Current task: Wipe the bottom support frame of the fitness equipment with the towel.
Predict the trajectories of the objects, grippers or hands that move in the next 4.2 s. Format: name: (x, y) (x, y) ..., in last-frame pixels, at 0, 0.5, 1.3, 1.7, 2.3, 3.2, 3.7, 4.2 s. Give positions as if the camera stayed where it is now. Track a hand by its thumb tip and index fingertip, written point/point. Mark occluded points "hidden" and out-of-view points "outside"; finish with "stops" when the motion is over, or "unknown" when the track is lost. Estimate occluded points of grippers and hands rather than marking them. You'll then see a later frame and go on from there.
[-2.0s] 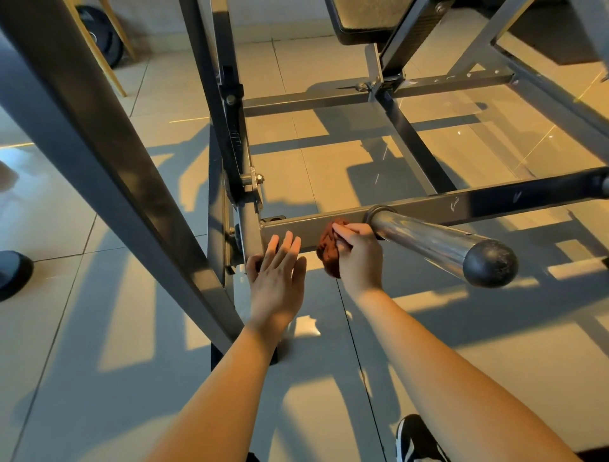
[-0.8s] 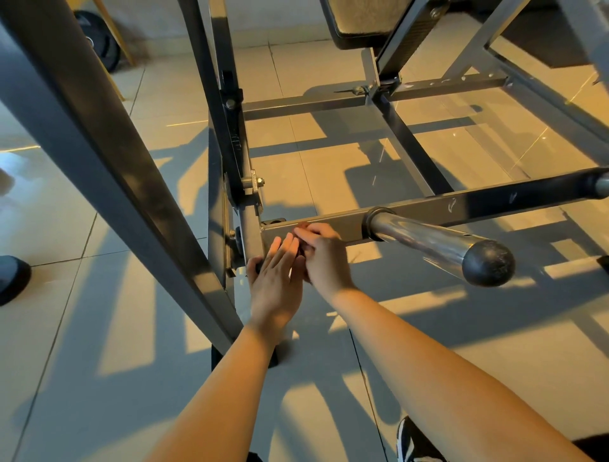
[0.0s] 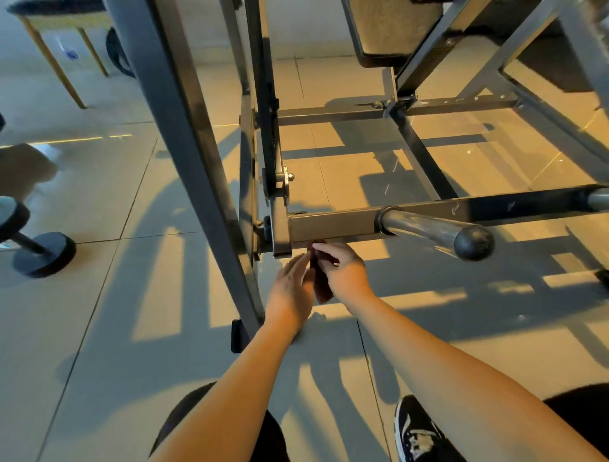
dark red towel: (321, 276) (389, 324) (501, 243) (450, 219) (460, 210) (461, 223) (467, 232) (446, 231)
left hand: (309, 270)/(308, 250) (379, 295)/(382, 286) (498, 228)/(487, 214) (453, 220)/(440, 203) (464, 221)/(454, 203) (464, 236)/(455, 217) (466, 237)/(462, 214) (443, 241)/(439, 226)
right hand: (324, 260)/(313, 248) (398, 295)/(382, 280) (519, 228)/(502, 216) (478, 214)/(467, 198) (483, 214)/(470, 200) (483, 213)/(472, 199) (485, 210)/(472, 199) (482, 216)/(473, 199)

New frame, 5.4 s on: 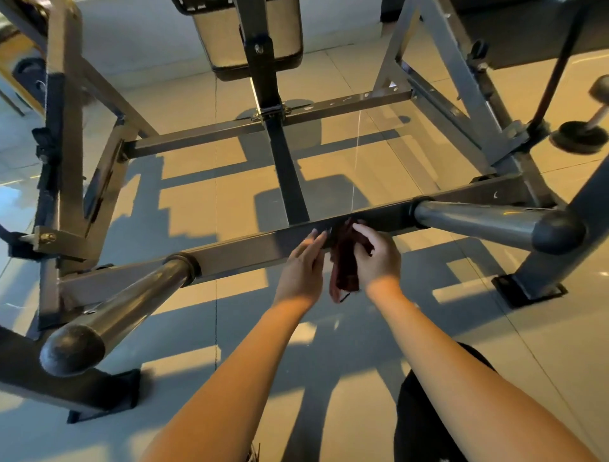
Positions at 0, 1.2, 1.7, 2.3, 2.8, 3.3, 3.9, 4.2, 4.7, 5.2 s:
dark red towel: (344, 262) (315, 246) (316, 250) (330, 255) (341, 249) (354, 264) (420, 298) (504, 319) (549, 290) (566, 241)
left hand: (316, 252)/(321, 233) (303, 252)/(305, 238) (303, 253)/(304, 239) (306, 253)/(306, 238) (310, 253)/(308, 237) (344, 257)/(345, 240) (412, 270)/(413, 268) (494, 284)/(493, 289) (554, 262)/(563, 271) (562, 224)/(565, 211)
right hand: (358, 244)/(352, 227) (321, 244)/(314, 234) (321, 245)/(316, 239) (339, 234)/(338, 226) (354, 231)/(354, 220) (363, 255)/(357, 238) (443, 280)/(440, 268) (538, 308)/(534, 293) (579, 271)/(567, 261) (567, 225)/(557, 209)

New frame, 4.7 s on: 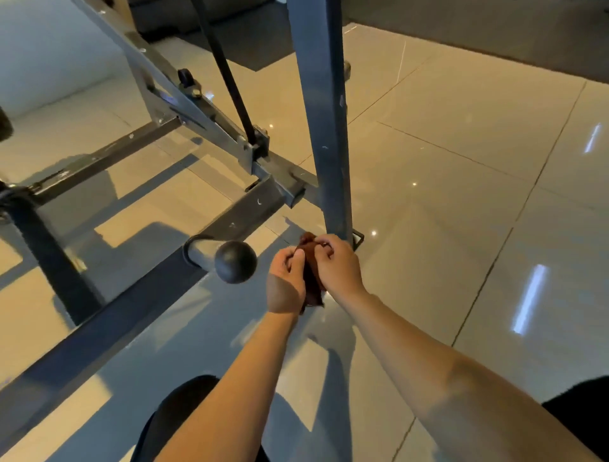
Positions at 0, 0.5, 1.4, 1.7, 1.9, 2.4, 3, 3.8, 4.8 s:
dark red towel: (310, 271) (310, 222) (259, 196) (246, 207) (261, 198) (265, 201) (255, 222) (252, 228) (259, 234)
left hand: (299, 250)/(307, 254) (298, 213)/(295, 202) (272, 208)/(264, 196) (249, 213)/(242, 206) (271, 203)/(265, 195) (277, 208)/(269, 196) (260, 228)/(253, 223) (259, 237)/(249, 230) (268, 241)/(238, 221)
right hand: (322, 244)/(315, 238) (306, 209)/(296, 198) (283, 198)/(263, 182) (280, 204)/(262, 187) (283, 201)/(263, 185) (279, 203)/(263, 187) (281, 204)/(265, 186) (268, 226)/(250, 209) (269, 226)/(251, 210)

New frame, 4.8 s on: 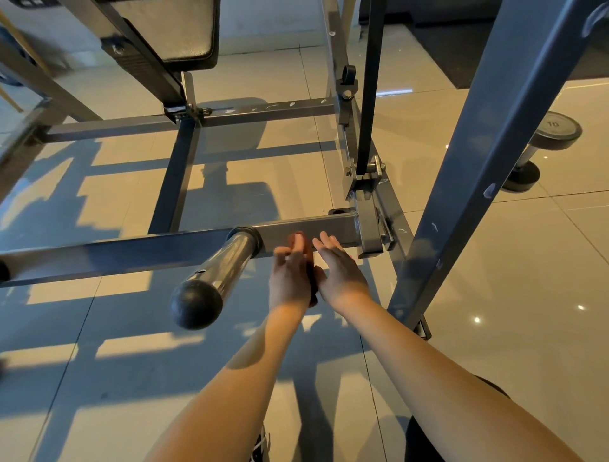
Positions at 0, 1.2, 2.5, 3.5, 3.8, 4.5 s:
dark red towel: (306, 262) (400, 295) (433, 276) (441, 280) (439, 284) (430, 275)
left hand: (310, 275)/(296, 238) (396, 276)/(392, 255) (422, 254)/(437, 221) (428, 257)/(434, 231) (429, 250)/(430, 227) (428, 253)/(433, 251)
right hand: (317, 263)/(315, 236) (437, 283)/(432, 263) (455, 253)/(472, 230) (459, 275)/(460, 251) (466, 262)/(474, 236) (442, 272)/(448, 251)

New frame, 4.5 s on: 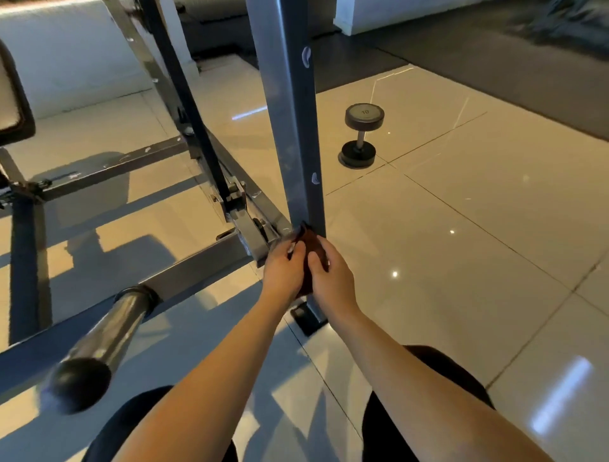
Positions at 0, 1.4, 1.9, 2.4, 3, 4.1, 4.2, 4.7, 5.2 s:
dark red towel: (307, 257) (311, 254) (311, 262) (314, 272) (313, 249) (320, 274) (323, 270) (327, 225) (322, 217)
left hand: (299, 241)/(304, 237) (294, 250)/(304, 250) (298, 252)/(308, 252) (300, 255)/(312, 260) (300, 254)/(309, 244) (316, 263)/(309, 257) (314, 261)/(301, 250) (318, 213)/(294, 199) (329, 211)/(317, 192)
right hand: (313, 251)/(313, 233) (322, 241)/(323, 232) (319, 251)/(320, 243) (323, 259)/(324, 251) (320, 242)/(321, 233) (341, 247)/(330, 236) (339, 243)/(328, 232) (347, 204)/(331, 194) (338, 181)/(324, 168)

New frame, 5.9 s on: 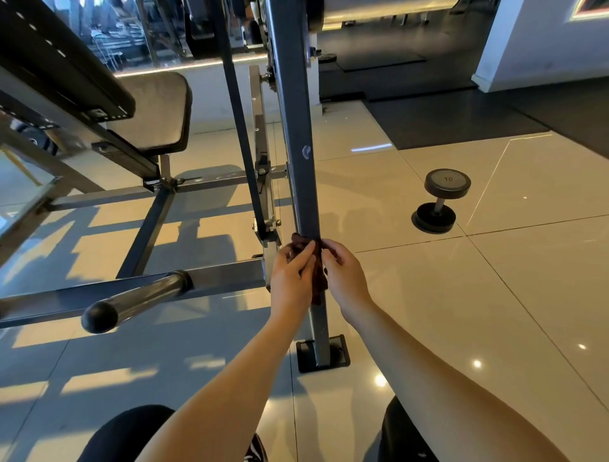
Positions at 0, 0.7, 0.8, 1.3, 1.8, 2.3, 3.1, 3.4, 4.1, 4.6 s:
dark red towel: (311, 265) (318, 272) (319, 254) (319, 270) (315, 252) (314, 221) (307, 177) (301, 162) (315, 211) (305, 201)
left hand: (311, 255)/(309, 239) (302, 254)/(308, 241) (291, 247)/(293, 231) (300, 258)/(300, 244) (292, 245)/(295, 230) (297, 217)/(306, 203) (288, 180)/(295, 162) (283, 179)/(290, 159) (296, 199)/(295, 177) (289, 200)/(290, 176)
right hand: (327, 249)/(320, 238) (323, 257)/(320, 241) (330, 241)/(327, 225) (324, 260)/(319, 248) (317, 240)/(313, 230) (317, 211)/(314, 198) (313, 166)/(310, 154) (307, 148)/(304, 136) (320, 200)/(315, 187) (310, 187)/(303, 173)

